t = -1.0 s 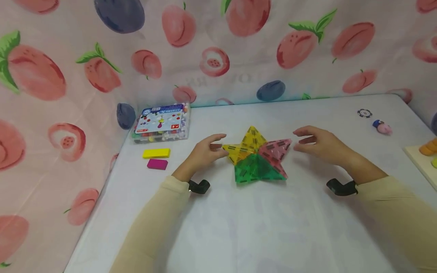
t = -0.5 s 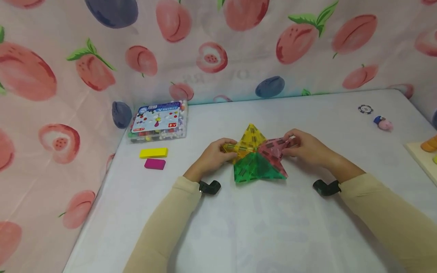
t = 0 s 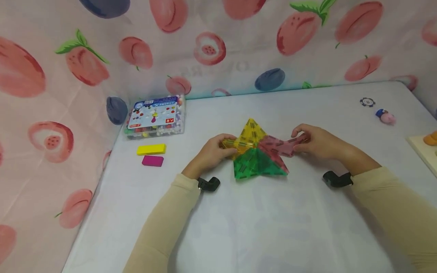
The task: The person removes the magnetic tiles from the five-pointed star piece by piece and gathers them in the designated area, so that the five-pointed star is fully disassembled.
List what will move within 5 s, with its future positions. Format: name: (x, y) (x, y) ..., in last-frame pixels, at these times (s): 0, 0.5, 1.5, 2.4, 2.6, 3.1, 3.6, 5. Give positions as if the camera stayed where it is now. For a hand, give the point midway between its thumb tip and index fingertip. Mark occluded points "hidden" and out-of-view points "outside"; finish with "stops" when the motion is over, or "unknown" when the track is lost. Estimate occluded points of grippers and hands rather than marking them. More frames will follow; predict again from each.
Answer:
pink triangle tile: (281, 146) (347, 140) (355, 137) (373, 141) (378, 138) (380, 135) stops
pink triangle tile: hidden (276, 142) (276, 142) (276, 142) (276, 142) (276, 142) (276, 142) (296, 129)
right hand: (293, 142) (350, 126) (352, 140) (374, 145) (377, 141) (355, 134) (284, 152) (296, 133)

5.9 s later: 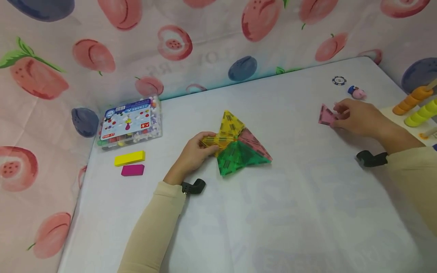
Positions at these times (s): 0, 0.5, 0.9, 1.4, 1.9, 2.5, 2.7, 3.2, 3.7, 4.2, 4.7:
pink triangle tile: (254, 144) (254, 144) (254, 144) (254, 144) (254, 144) (251, 140) (254, 141) (290, 147) (338, 146) (346, 145) (371, 141)
right hand: (331, 115) (331, 118) (323, 115) (325, 116) (293, 126) (254, 143) (257, 144) (291, 146) (338, 147) (345, 147) (372, 143)

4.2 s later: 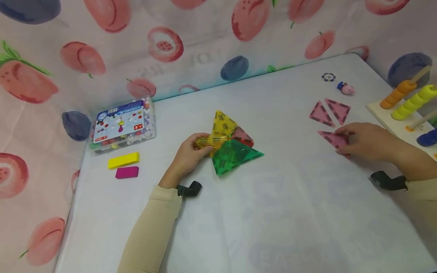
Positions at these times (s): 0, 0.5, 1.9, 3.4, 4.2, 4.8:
pink triangle tile: (336, 141) (360, 136) (366, 136) stops
green triangle tile: (244, 152) (244, 152) (257, 159) (344, 145) stops
yellow triangle tile: hidden hidden hidden hidden (227, 125) (235, 130)
green triangle tile: (225, 159) (225, 159) (225, 159) (225, 159) (225, 159) (211, 161)
right hand: (336, 143) (361, 138) (254, 158) (336, 142) (254, 143) (246, 136)

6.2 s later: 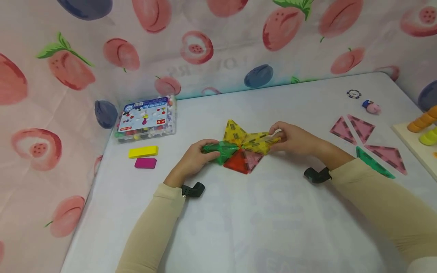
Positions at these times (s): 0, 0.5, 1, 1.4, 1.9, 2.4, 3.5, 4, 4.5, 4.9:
yellow triangle tile: (264, 142) (306, 140) (318, 134) (315, 131) (311, 126) stops
yellow triangle tile: hidden (256, 141) (256, 141) (256, 141) (256, 141) (256, 137) (266, 131) (286, 140) (290, 139) (297, 139)
right hand: (272, 142) (313, 128) (320, 130) (314, 137) (297, 135) (258, 148) (267, 135) (293, 138) stops

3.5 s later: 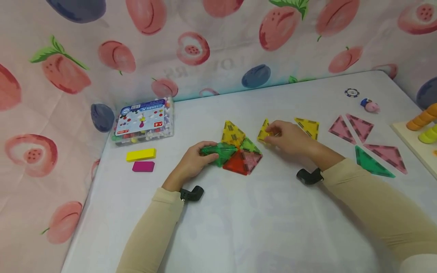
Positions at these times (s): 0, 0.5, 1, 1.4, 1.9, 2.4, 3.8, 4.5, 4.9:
magnetic tile star: (238, 149) (238, 149) (237, 149) (237, 149) (235, 150) (235, 157) stops
yellow triangle tile: (264, 132) (284, 140) (289, 139) (296, 139) (300, 140) stops
green triangle tile: (221, 155) (221, 155) (220, 155) (220, 155) (219, 158) (235, 169) (249, 170) (249, 166) (250, 165)
left hand: (219, 150) (220, 150) (219, 150) (219, 149) (210, 153) (213, 164) (227, 163) (227, 159) (227, 159)
right hand: (265, 136) (292, 138) (290, 143) (291, 140) (255, 164) (252, 153) (252, 165) (251, 162) (251, 161)

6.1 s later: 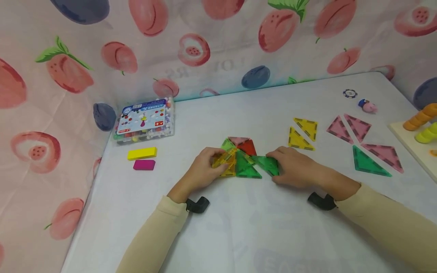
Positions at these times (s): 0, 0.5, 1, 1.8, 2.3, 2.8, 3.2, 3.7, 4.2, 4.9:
green triangle tile: (268, 165) (312, 171) (329, 156) (328, 148) (329, 144) (332, 144) stops
green triangle tile: (246, 168) (246, 168) (246, 168) (246, 168) (246, 168) (246, 168) (244, 167) (245, 159) (248, 159) (257, 162)
right hand: (270, 168) (317, 174) (336, 162) (331, 147) (335, 143) (285, 157) (249, 170) (248, 154) (248, 158) (256, 161)

